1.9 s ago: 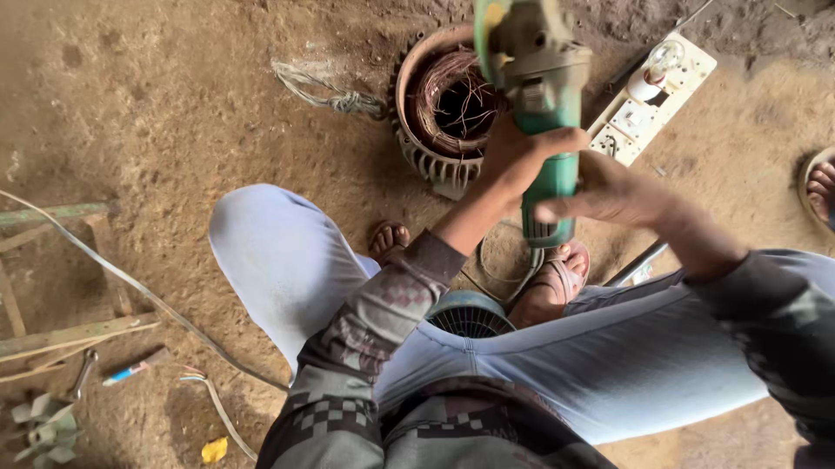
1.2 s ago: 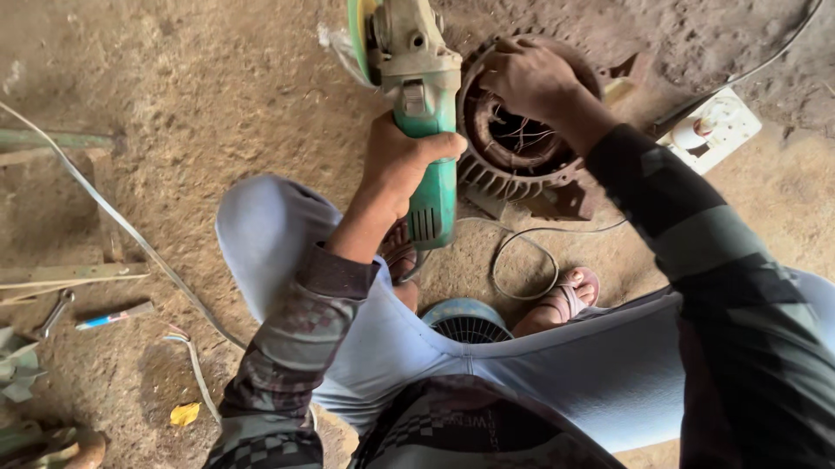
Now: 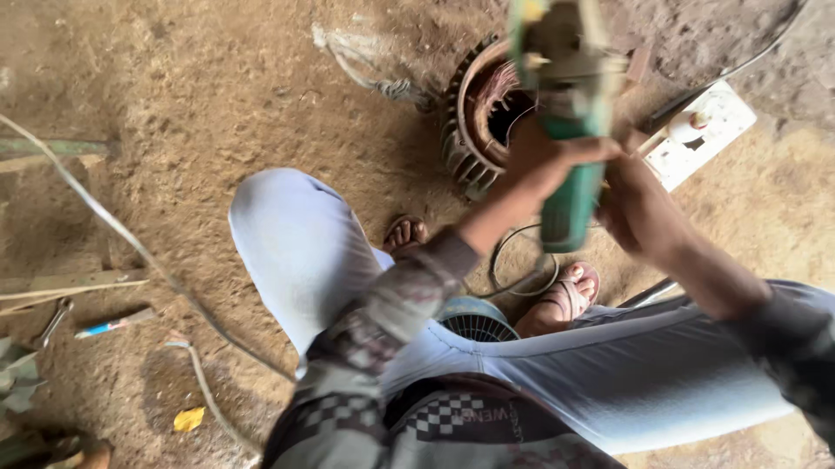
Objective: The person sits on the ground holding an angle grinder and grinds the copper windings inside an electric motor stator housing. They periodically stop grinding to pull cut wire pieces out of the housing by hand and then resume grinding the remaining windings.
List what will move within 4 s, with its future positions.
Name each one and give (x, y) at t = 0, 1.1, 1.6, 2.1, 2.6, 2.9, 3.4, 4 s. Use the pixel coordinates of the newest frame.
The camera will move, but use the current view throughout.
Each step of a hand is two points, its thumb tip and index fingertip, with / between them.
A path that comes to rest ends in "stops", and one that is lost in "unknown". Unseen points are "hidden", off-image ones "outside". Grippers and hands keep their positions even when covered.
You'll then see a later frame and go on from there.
green angle grinder: (571, 115) (578, 146) (563, 143) (558, 139) stops
left hand: (608, 150)/(596, 133) (603, 146)/(614, 145) (593, 133)/(592, 133) (582, 134)/(576, 134) stops
right hand: (612, 152)/(578, 155) (584, 210)/(595, 182) (573, 189)/(591, 176) (558, 179)/(584, 173) (556, 177)/(583, 170) (554, 177)/(585, 164) (553, 176)/(580, 160) (553, 175)/(575, 167)

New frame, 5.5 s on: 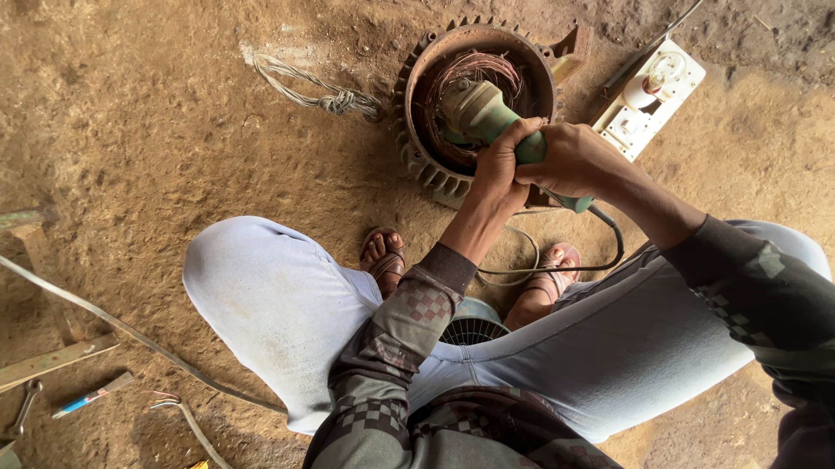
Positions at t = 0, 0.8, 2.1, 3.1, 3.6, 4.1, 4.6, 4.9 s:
left hand: (535, 123)/(530, 122) (534, 125)/(530, 124) (535, 126)/(528, 124) (537, 127)/(529, 125) (538, 126)/(531, 125) (538, 125)/(530, 123) (541, 117)/(532, 117) (545, 109)/(536, 111)
right hand: (518, 179)/(538, 160) (520, 177)/(536, 162) (519, 179)/(538, 161) (526, 183)/(542, 161) (524, 181)/(538, 162) (525, 180)/(544, 164) (530, 176)/(550, 153) (539, 173)/(548, 141)

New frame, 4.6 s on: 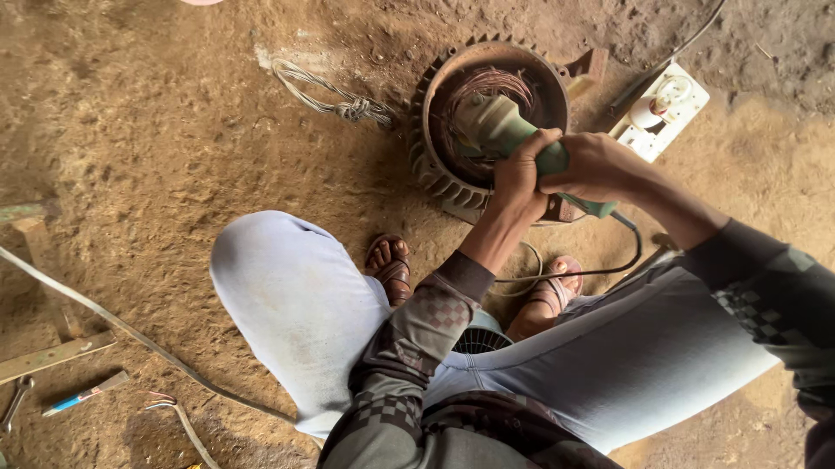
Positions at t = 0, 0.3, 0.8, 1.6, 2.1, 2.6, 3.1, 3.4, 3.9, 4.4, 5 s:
green angle grinder: (528, 143) (532, 139) (549, 136) (529, 130) (528, 132) (527, 132) (527, 134) (528, 133) (535, 136) (591, 156) (522, 181)
left hand: (553, 134)/(544, 133) (558, 127)/(548, 127) (574, 121)/(565, 121) (551, 116)/(550, 116) (549, 117)/(549, 117) (551, 118)/(549, 119) (552, 117)/(550, 117) (553, 116)/(549, 117) (556, 119)/(553, 121) (627, 161)/(609, 152) (546, 228)/(545, 207)
right hand: (541, 191)/(560, 169) (550, 188)/(558, 158) (569, 187)/(581, 170) (548, 170)/(577, 160) (547, 172)/(572, 161) (547, 171)/(570, 157) (547, 168)/(568, 165) (550, 168)/(571, 163) (555, 175)/(580, 171) (589, 220)/(588, 209) (494, 271)/(487, 228)

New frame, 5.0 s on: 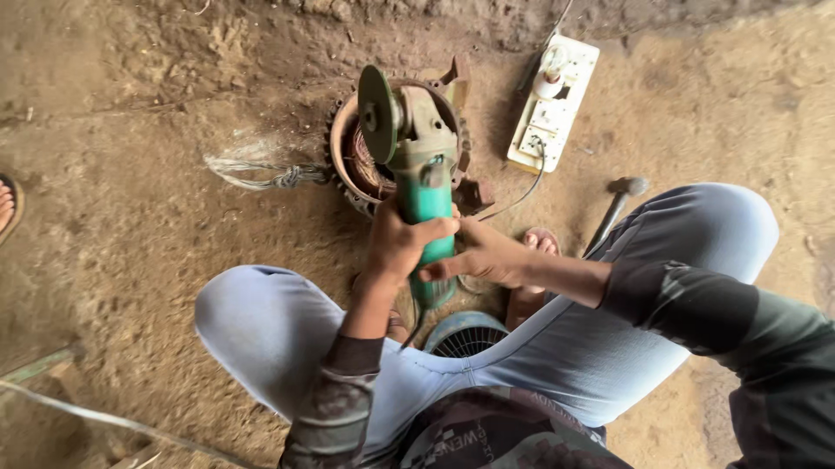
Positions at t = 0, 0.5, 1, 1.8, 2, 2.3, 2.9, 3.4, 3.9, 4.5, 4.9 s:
green angle grinder: (423, 189) (436, 163) (435, 168) (427, 177) (431, 179) (432, 181) (439, 177) (445, 169) (467, 149) (444, 147) (438, 147)
left hand: (452, 221)/(450, 203) (465, 196)/(457, 169) (466, 206)/(452, 176) (457, 212)/(440, 179) (461, 215)/(441, 181) (463, 218)/(441, 187) (468, 215)/(450, 186) (469, 200)/(466, 175) (499, 181)/(495, 146) (462, 131)/(462, 128) (448, 127)/(452, 127)
right hand: (429, 274)/(419, 238) (428, 246)/(421, 216) (425, 252)/(422, 213) (452, 183)/(430, 170) (446, 177)/(424, 166) (456, 169)/(427, 171) (463, 153)/(428, 164) (445, 246)/(439, 224) (488, 223)/(480, 200) (482, 194)/(496, 179) (474, 184)/(499, 174)

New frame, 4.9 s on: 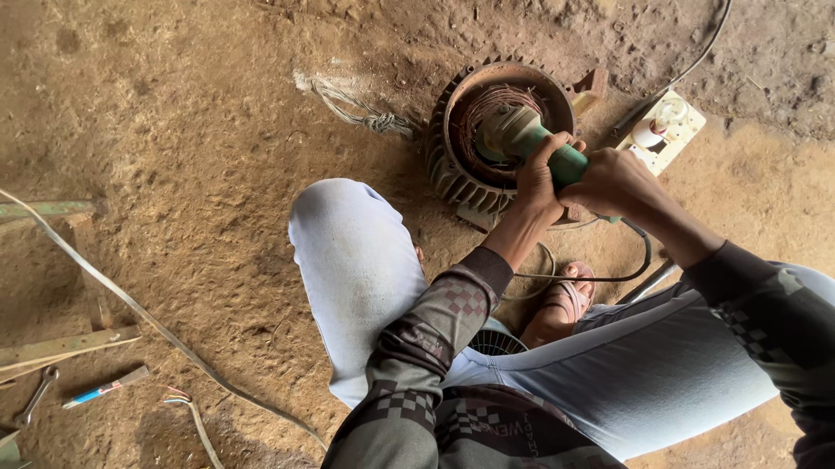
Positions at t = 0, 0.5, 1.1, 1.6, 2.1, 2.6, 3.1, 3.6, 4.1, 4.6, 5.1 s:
right hand: (563, 197)/(588, 197) (566, 196)/(592, 192) (555, 197)/(581, 196) (556, 196)/(579, 186) (565, 193)/(587, 177) (568, 189)/(589, 174) (562, 192)/(585, 177) (560, 193)/(581, 178) (561, 194)/(579, 178) stops

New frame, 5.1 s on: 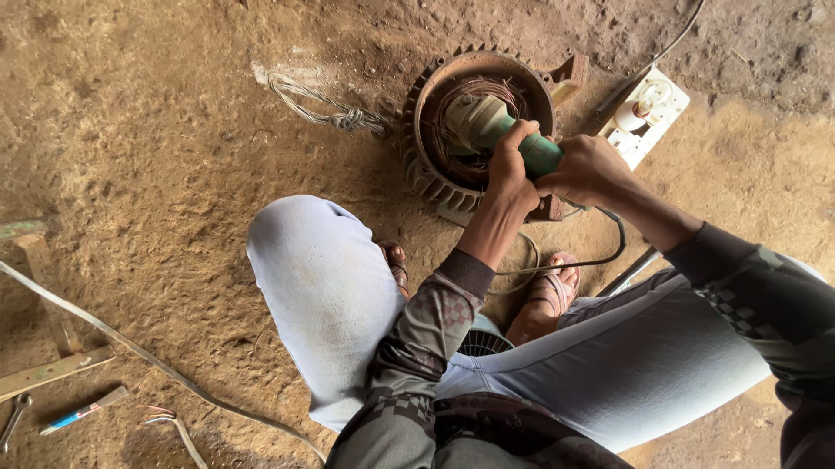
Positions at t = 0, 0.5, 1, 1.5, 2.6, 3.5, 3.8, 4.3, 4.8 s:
right hand: (538, 190)/(555, 175) (537, 191)/(556, 175) (534, 191)/(550, 176) (535, 191)/(556, 176) (533, 189)/(559, 177) (529, 190)/(556, 178) (535, 188)/(557, 177) (541, 181)/(561, 159) (548, 188)/(567, 178)

